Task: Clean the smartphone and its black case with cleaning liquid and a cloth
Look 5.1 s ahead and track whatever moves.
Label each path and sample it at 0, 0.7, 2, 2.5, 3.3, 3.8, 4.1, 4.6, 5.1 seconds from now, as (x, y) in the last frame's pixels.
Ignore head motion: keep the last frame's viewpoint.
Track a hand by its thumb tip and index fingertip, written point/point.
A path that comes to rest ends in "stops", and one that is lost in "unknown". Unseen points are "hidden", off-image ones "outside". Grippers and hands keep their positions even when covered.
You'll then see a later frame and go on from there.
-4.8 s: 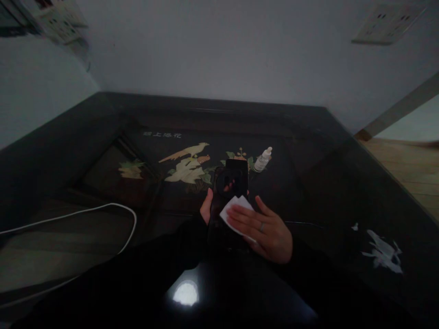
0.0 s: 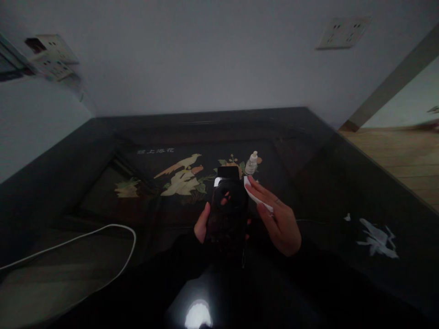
black phone case: (228, 215) (232, 216) (238, 239) (239, 243) (226, 216) (225, 205) (226, 206) (227, 209) (226, 214)
white cleaning cloth: (254, 195) (264, 196) (235, 207) (237, 206) (266, 174) (230, 218) (216, 197) (215, 242) (231, 229)
left hand: (210, 201)/(232, 195) (214, 202)/(236, 197) (222, 208)/(253, 217) (224, 212)/(251, 214) (208, 199)/(235, 196) (210, 201)/(232, 197) unknown
right hand: (261, 207)/(248, 186) (268, 198)/(255, 183) (246, 199)/(235, 210) (245, 202)/(235, 214) (276, 172)/(256, 165) (237, 240)/(221, 221) (217, 216)/(206, 197) (227, 260)/(208, 249) unknown

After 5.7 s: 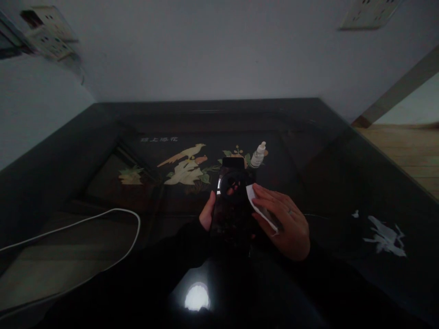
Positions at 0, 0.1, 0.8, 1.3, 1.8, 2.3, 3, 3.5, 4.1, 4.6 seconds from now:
black phone case: (232, 207) (232, 207) (236, 213) (235, 212) (235, 210) (232, 214) (237, 214) (236, 213) (235, 211) (240, 214)
white cleaning cloth: (258, 204) (260, 202) (268, 193) (248, 209) (256, 199) (241, 213) (258, 207) (247, 214) (246, 220) (278, 204)
left hand: (215, 191)/(238, 185) (216, 191)/(240, 187) (217, 194)/(246, 194) unknown
right hand: (258, 214)/(252, 201) (262, 211)/(256, 204) (267, 200)/(262, 198) (256, 213)/(245, 209) (257, 204)/(246, 203) (235, 212)/(235, 214) (263, 212)/(251, 207) (248, 216)/(241, 215) (247, 222)/(237, 223) (269, 203)/(271, 200)

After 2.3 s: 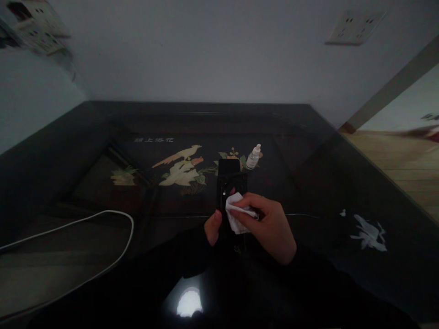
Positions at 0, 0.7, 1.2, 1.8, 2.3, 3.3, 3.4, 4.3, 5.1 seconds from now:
black phone case: (228, 214) (233, 214) (232, 213) (231, 211) (236, 214) (237, 218) (236, 218) (231, 216) (236, 219)
white cleaning cloth: (237, 212) (253, 206) (243, 213) (242, 219) (273, 202) (254, 226) (253, 227) (245, 230) (243, 182)
right hand: (231, 211)/(231, 214) (258, 211)/(247, 207) (244, 216)/(237, 214) (243, 221)/(234, 221) (264, 202)/(266, 198) (246, 222)/(249, 225) (245, 224)/(248, 227) (240, 230)/(238, 231) (245, 188)/(237, 183)

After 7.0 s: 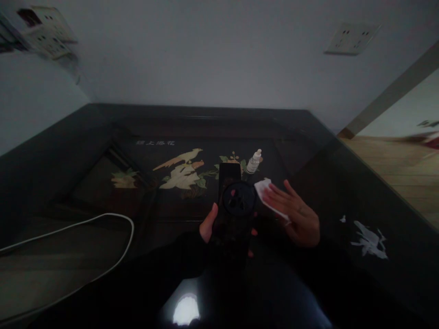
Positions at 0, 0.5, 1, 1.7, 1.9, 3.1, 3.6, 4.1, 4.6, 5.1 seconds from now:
black phone case: (234, 219) (231, 218) (228, 216) (236, 227) (235, 228) hidden (230, 236) (230, 237) (244, 226) (253, 226)
white cleaning cloth: (269, 197) (242, 200) (241, 216) (253, 192) (253, 193) (241, 249) (290, 173) (244, 198) (264, 204) (262, 196)
right hand: (278, 214)/(266, 200) (252, 220)/(233, 207) (251, 239)/(233, 223) (258, 191)/(246, 191) (258, 192)/(246, 191) (238, 256)/(234, 257) (300, 171)/(285, 174) (249, 204)/(235, 200) (267, 195)/(254, 197) (256, 198)/(245, 211)

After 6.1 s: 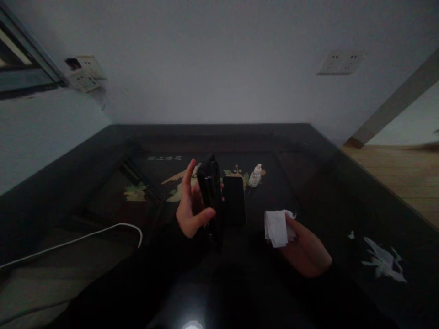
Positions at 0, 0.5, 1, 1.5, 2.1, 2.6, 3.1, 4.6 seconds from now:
black phone case: (211, 199) (215, 212) (217, 220) (214, 198) (206, 196) stops
white cleaning cloth: (279, 228) (272, 230) (270, 231) (268, 228) (279, 212) (256, 195) (270, 197) (231, 233)
black smartphone: (235, 200) (235, 200) (235, 200) (235, 200) (235, 200) (235, 205) (229, 212) (238, 212)
right hand: (278, 215)/(275, 215) (275, 216)/(265, 218) (270, 217)/(272, 225) (268, 223)/(265, 218) (280, 208)/(281, 206) (255, 191)/(258, 189) (269, 196)/(268, 193) (239, 250)/(221, 234)

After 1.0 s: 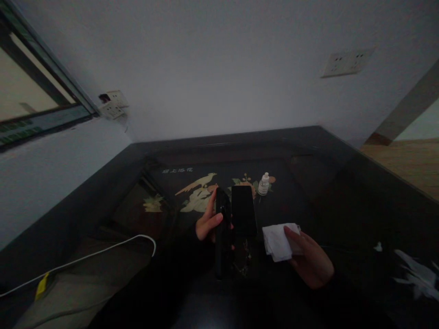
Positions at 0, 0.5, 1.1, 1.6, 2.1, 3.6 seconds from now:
black phone case: (223, 230) (223, 208) (214, 207) stops
white cleaning cloth: (281, 241) (279, 238) (289, 221) (265, 203) (279, 206) (241, 243)
black smartphone: (244, 210) (244, 210) (244, 210) (245, 214) (238, 222) (247, 221)
left hand: (221, 213)/(213, 192) (231, 201)/(221, 180) (238, 198)/(230, 179) (236, 200)/(232, 195) (230, 211)/(229, 198) (226, 212)/(239, 204)
right hand: (280, 227)/(283, 235) (278, 232)/(275, 228) (289, 217)/(291, 214) (263, 200)/(267, 198) (277, 205)/(277, 202) (250, 261)/(232, 244)

